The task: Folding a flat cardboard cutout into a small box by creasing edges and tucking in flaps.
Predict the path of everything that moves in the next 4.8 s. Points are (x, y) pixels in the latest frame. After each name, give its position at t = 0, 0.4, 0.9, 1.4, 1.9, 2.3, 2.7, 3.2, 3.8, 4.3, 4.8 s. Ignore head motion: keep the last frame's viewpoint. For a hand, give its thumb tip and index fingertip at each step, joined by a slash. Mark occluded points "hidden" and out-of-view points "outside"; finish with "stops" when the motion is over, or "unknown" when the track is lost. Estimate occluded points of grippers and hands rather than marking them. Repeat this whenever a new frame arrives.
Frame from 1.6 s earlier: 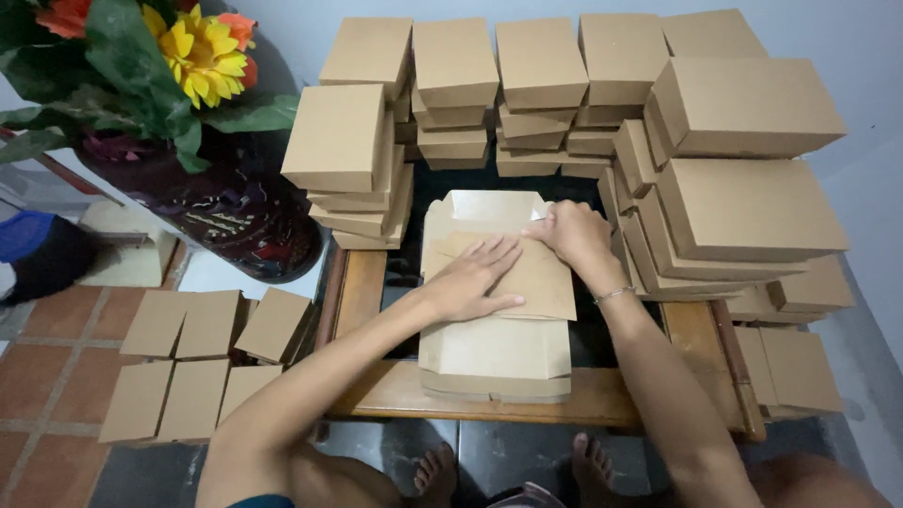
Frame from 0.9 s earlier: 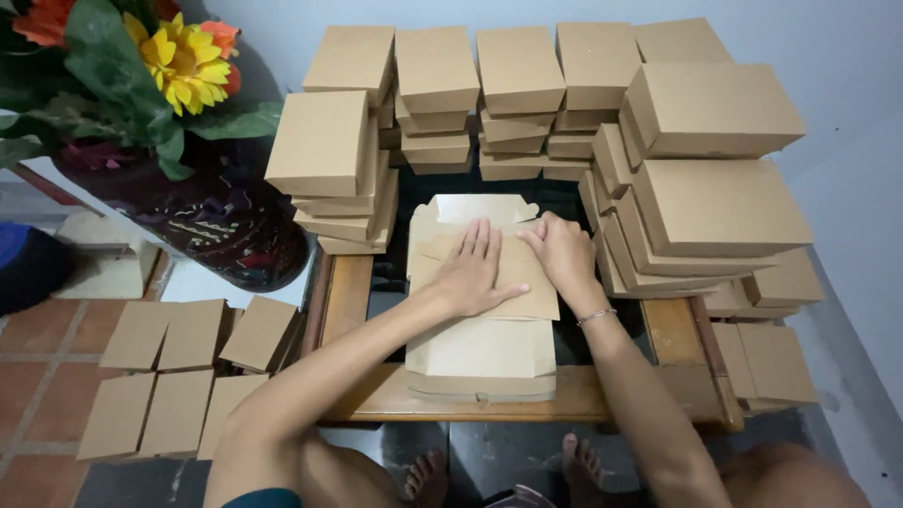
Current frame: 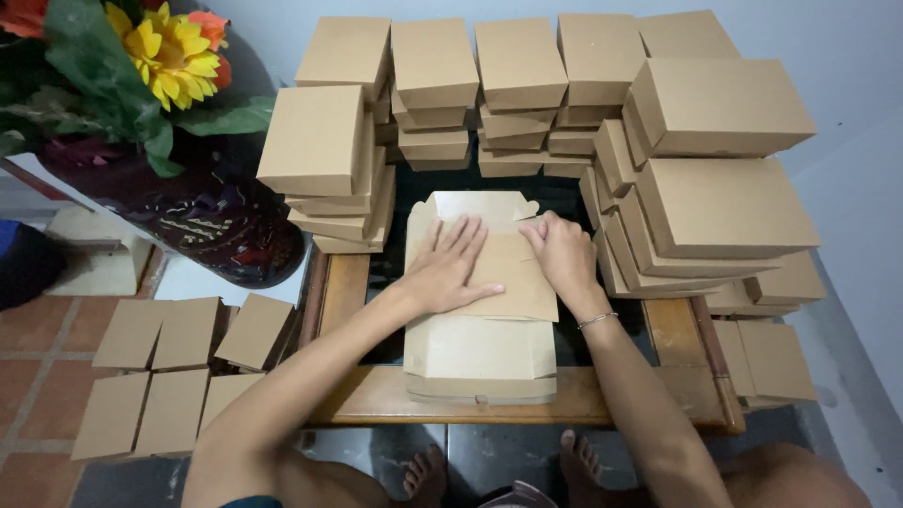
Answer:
flat brown cardboard box cutout: (483, 278) (483, 278) (481, 277) (479, 277) (478, 272) (477, 270) (473, 257) (470, 263) (473, 238) (457, 213) (455, 288)
left hand: (507, 292)/(484, 230) (487, 281)/(436, 221) (496, 328)/(493, 239) (479, 320)/(495, 242) (477, 311)/(503, 236) (481, 293)/(504, 220) (477, 273)/(500, 198) (480, 289)/(511, 204) (475, 221)/(448, 151) (390, 173)/(421, 160) (481, 201)/(487, 206)
right hand: (523, 230)/(545, 244) (524, 224)/(546, 245) (531, 210)/(542, 235) (538, 208)/(542, 231) (547, 205)/(536, 222) (563, 199)/(542, 209) (567, 199)/(544, 202) (556, 202)/(536, 202) (518, 222)/(542, 186) (518, 219)/(552, 173) (499, 235)/(507, 210)

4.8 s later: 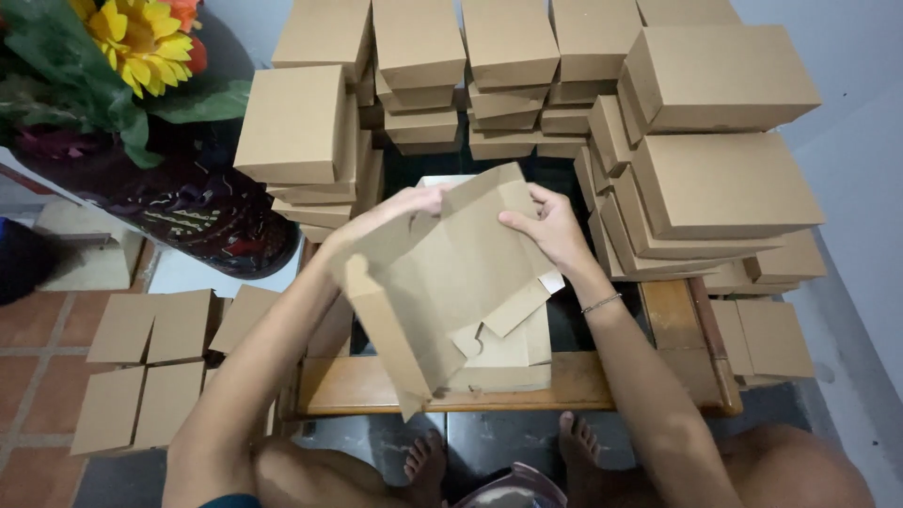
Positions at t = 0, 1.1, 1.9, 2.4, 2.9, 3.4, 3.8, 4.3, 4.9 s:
flat brown cardboard box cutout: (449, 275) (476, 235) (479, 256) (474, 267) (472, 272) (473, 286) stops
left hand: (472, 185)/(480, 189) (443, 221)/(442, 204) (425, 240)/(429, 225) (450, 265)/(469, 214) (483, 285)/(481, 246) (514, 306)/(525, 253) (517, 326)/(525, 264) (516, 322)/(511, 280) (523, 321)/(520, 282)
right hand: (493, 220)/(501, 193) (506, 203)/(518, 188) (520, 221)/(519, 210) (519, 237)/(502, 218) (533, 223)/(507, 227) (521, 229)/(520, 233) (481, 224)/(479, 228) (443, 228)/(447, 231) (429, 234)/(440, 234)

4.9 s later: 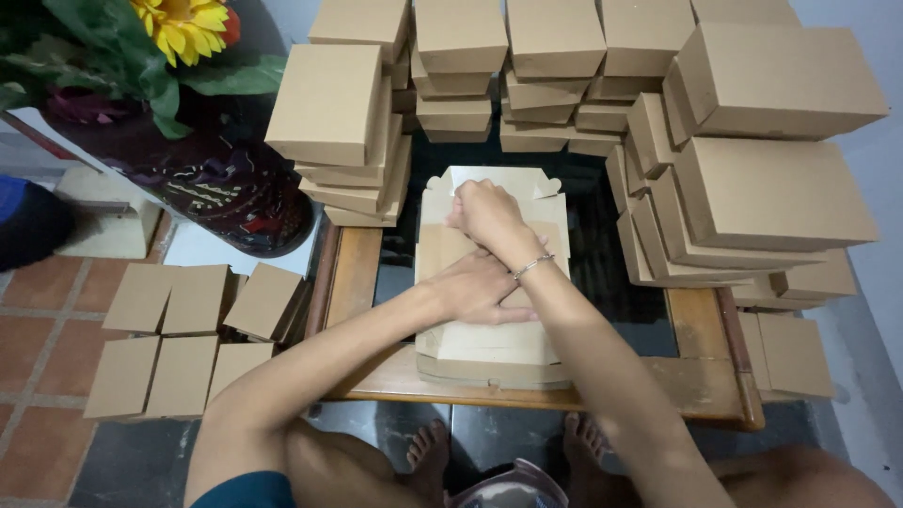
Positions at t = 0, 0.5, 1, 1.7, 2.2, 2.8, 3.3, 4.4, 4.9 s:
left hand: (546, 317)/(544, 278) (538, 319)/(547, 264) (539, 320)/(554, 252) (516, 327)/(528, 240) (496, 318)/(521, 233) (504, 266)/(518, 229) (506, 222)/(515, 195) (509, 189)/(480, 195) (493, 195)/(485, 200)
right hand: (451, 224)/(463, 224) (490, 222)/(499, 221) (520, 225)/(530, 224) (532, 224)/(539, 217) (538, 215)/(542, 216) (536, 199)/(540, 236) (591, 170)/(548, 206) (545, 192)/(551, 182) (546, 208)/(550, 196)

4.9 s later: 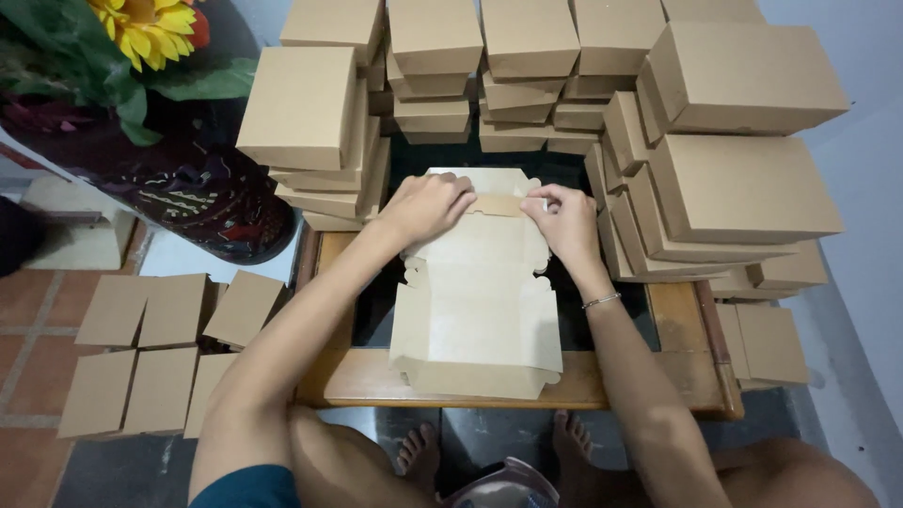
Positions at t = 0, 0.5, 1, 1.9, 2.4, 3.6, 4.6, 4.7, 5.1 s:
left hand: (473, 196)/(465, 201) (469, 210)/(466, 198) (504, 247)/(498, 214) (515, 252)/(502, 222) (512, 247)/(495, 237) (513, 251)/(502, 219) (512, 252)/(504, 216) (515, 252)/(507, 216) (514, 254)/(500, 245)
right hand: (526, 207)/(530, 195) (518, 209)/(523, 205) (526, 203)/(522, 208) (477, 197)/(482, 185) (449, 197)/(455, 191) (489, 194)/(496, 187) (515, 192)/(521, 190) (506, 194)/(514, 185) (455, 195)/(465, 188)

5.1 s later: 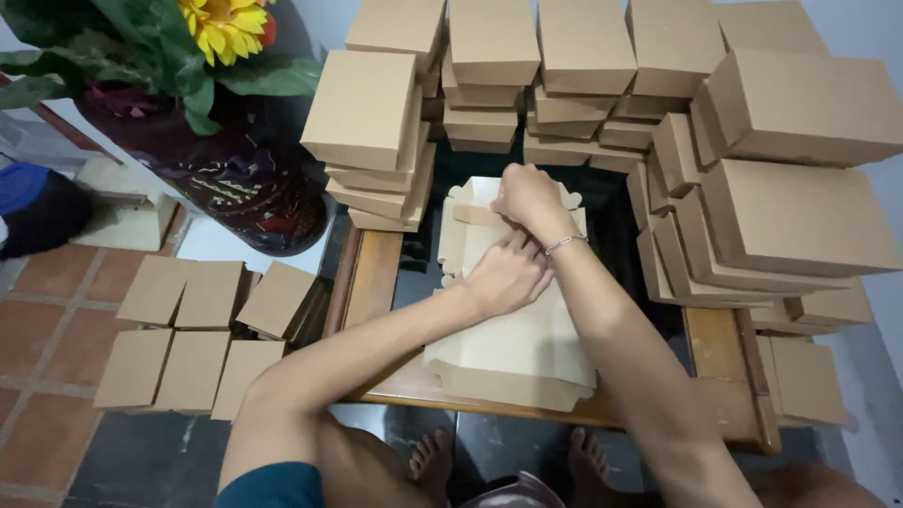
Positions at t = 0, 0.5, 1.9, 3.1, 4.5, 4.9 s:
flat brown cardboard box cutout: (512, 305) (514, 304) (506, 298) (525, 257) (557, 325) (573, 361)
left hand: (556, 270)/(540, 259) (555, 270)/(536, 267) (508, 216)/(512, 211) (516, 153)/(524, 159) (446, 298)/(452, 264) (473, 312)/(480, 307)
right hand: (497, 206)/(507, 200) (486, 209)/(503, 205) (590, 198)/(579, 196) (646, 205)/(603, 205) (674, 360)/(663, 359) (683, 430)/(699, 462)

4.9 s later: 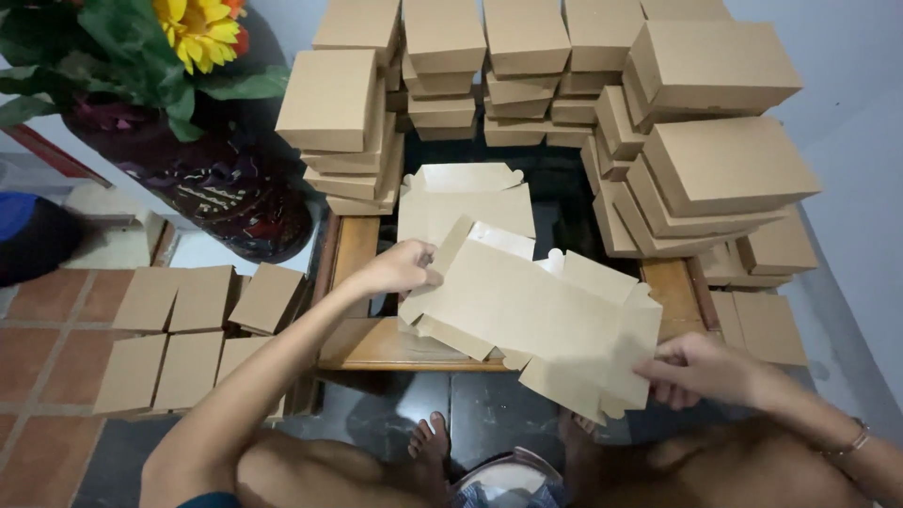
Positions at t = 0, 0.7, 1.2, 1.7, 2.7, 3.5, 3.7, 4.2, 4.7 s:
flat brown cardboard box cutout: (533, 316) (535, 298) stops
left hand: (440, 279)/(448, 276) (457, 273)/(460, 227) (421, 296)/(440, 277) (410, 318)/(443, 281) (431, 288)/(437, 283) (422, 274)/(435, 276) (423, 278)/(434, 273) (429, 286)/(433, 271) (429, 287)/(433, 269)
right hand: (635, 367)/(652, 396) (504, 327)/(512, 318) (466, 318)/(461, 297) (457, 316)/(459, 295) (456, 316)/(449, 302) (439, 314)/(462, 304) (440, 315)/(463, 304) (450, 312)/(450, 309) (448, 312)/(451, 306)

